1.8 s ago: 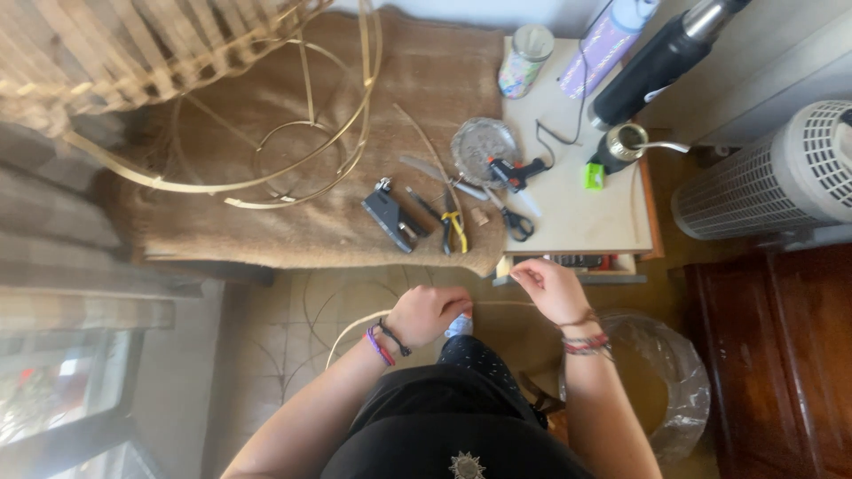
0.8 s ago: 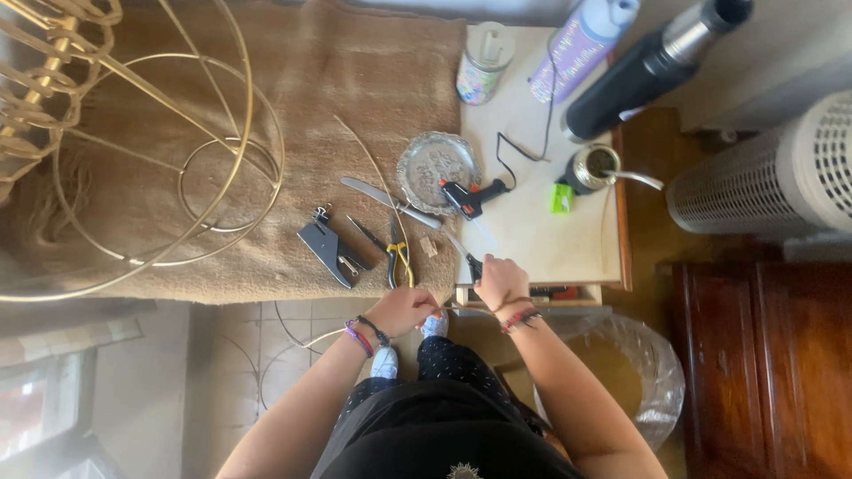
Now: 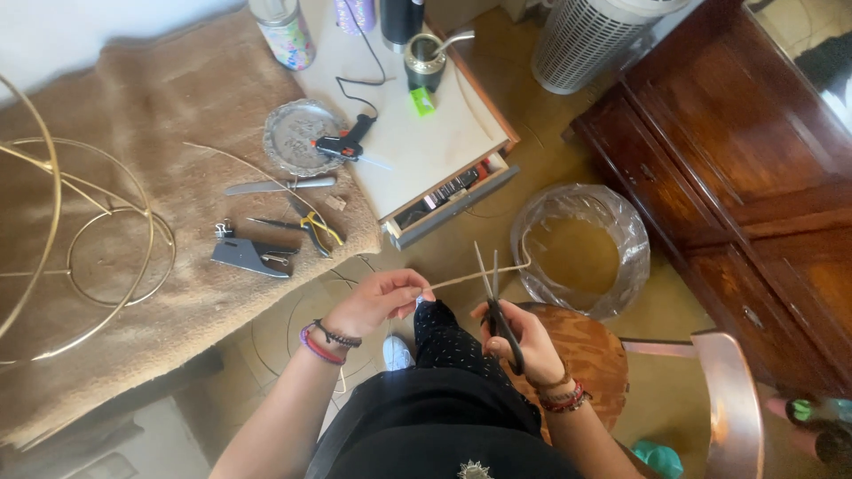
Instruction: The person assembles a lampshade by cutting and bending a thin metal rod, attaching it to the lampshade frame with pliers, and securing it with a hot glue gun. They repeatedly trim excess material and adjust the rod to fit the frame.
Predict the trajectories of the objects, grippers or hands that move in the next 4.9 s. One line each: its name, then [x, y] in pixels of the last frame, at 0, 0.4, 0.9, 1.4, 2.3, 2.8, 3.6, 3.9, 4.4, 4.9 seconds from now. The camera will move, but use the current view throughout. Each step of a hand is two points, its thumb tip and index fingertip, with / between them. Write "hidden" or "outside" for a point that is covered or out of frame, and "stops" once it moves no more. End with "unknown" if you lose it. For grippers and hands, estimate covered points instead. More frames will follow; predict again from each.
long tan twisted cord: [446, 283] [452, 303] [450, 257] [362, 195] [162, 245] [99, 301] [18, 406] [13, 425] [20, 433] outside
black-handled scissors: [494, 306] [491, 314] [465, 272] [394, 205] [365, 191] stops
yellow and black pliers: [313, 222] [313, 222] [313, 222] [313, 222] [313, 222] [305, 226] [166, 317] [124, 359] [141, 344] [75, 334]
left hand: [420, 288]/[432, 300] [423, 305]/[440, 315] [441, 253]/[448, 268] [362, 199]/[375, 191] [170, 254]/[180, 239] [102, 312]/[122, 298] [11, 422]/[36, 405] [13, 437]/[37, 426] [42, 430]/[51, 433] outside
right hand: [483, 341]/[474, 320] [471, 343]/[475, 318] [452, 302]/[459, 290] [415, 228]/[414, 214] [329, 260]/[310, 217] [328, 258]/[319, 205] [235, 298]/[177, 287] [200, 325]/[127, 322] [197, 317]/[156, 321] [142, 299]/[87, 308]

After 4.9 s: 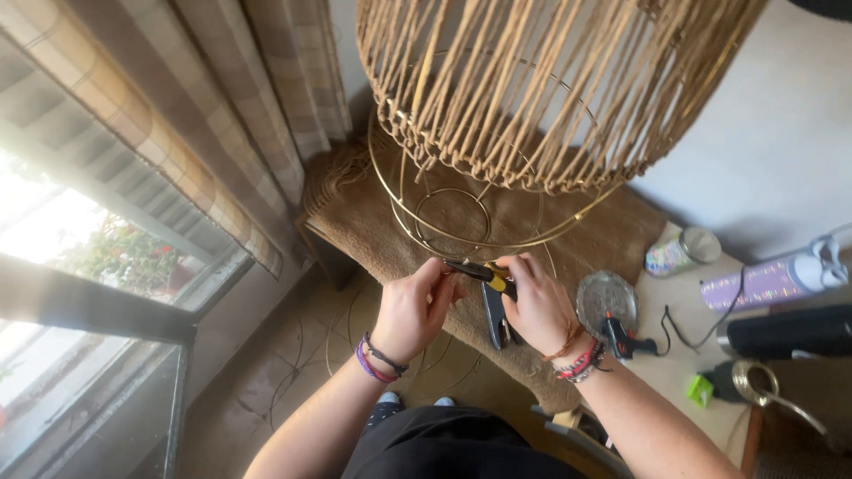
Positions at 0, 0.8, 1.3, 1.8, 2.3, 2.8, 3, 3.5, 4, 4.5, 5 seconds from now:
long tan twisted cord: [446, 270] [417, 220] [407, 175] [422, 187] [411, 184] [414, 189] [411, 190] [421, 215] [557, 269] [628, 278] [652, 273]
yellow and black pliers: [493, 278] [466, 239] [469, 213] [472, 205] [473, 199] [478, 203] [477, 207] [484, 217] [548, 342] [561, 342] [561, 342]
black hot glue gun: [622, 339] [622, 339] [622, 339] [622, 339] [622, 339] [622, 339] [622, 339] [622, 339] [622, 339] [619, 335] [608, 320]
left hand: [454, 277]/[456, 280] [413, 237]/[426, 230] [423, 188]/[421, 194] [431, 194]/[431, 194] [433, 191]/[431, 198] [433, 196]/[426, 201] [430, 196]/[426, 201] [432, 223]/[439, 233] [551, 268]/[558, 294] [618, 281]/[626, 296] [647, 277]/[654, 292]
right hand: [510, 293]/[498, 269] [478, 257]/[467, 242] [492, 249]/[464, 223] [492, 232]/[479, 241] [488, 214]/[482, 206] [495, 223]/[484, 207] [503, 225]/[491, 205] [504, 252]/[489, 193] [531, 362]/[551, 361] [629, 356]/[633, 337] [609, 334]/[621, 321]

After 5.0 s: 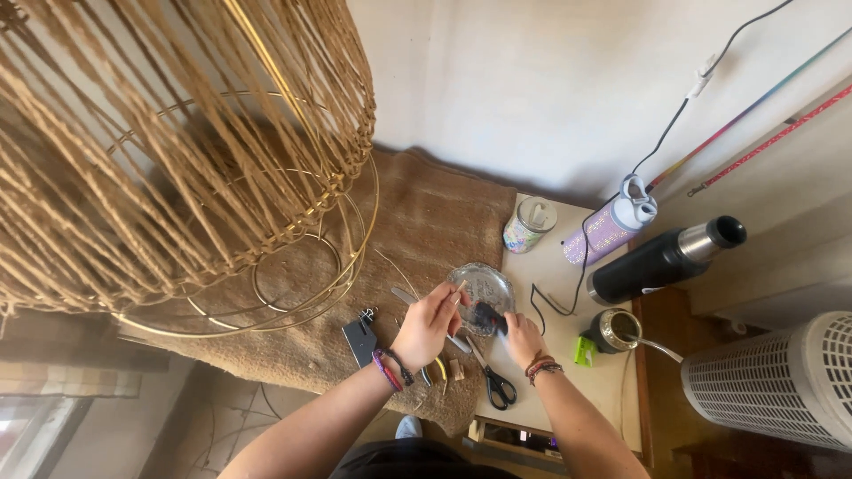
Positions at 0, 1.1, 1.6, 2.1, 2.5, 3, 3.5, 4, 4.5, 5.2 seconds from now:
long tan twisted cord: [459, 287] [394, 301] [398, 301] [405, 299] [408, 299] [410, 301] [412, 301] [417, 302] [428, 309] [427, 308]
black hot glue gun: [487, 318] [480, 346] [470, 347] [475, 343] [478, 343] [482, 343] [467, 358] [472, 359] [504, 351] [481, 369]
left hand: [454, 294]/[467, 306] [386, 320]/[412, 320] [388, 322]/[403, 321] [395, 321]/[403, 322] [398, 321]/[402, 325] [398, 322]/[411, 323] [400, 323]/[416, 322] [405, 322]/[421, 323] [420, 322]/[437, 348] [415, 324]/[430, 334]
right hand: [499, 329]/[505, 312] [500, 347]/[510, 327] [492, 347]/[517, 323] [495, 347]/[521, 321] [496, 347]/[522, 321] [498, 346]/[521, 321] [490, 357]/[521, 332] [493, 359]/[524, 335] [515, 353]/[546, 333] [499, 372]/[532, 346]

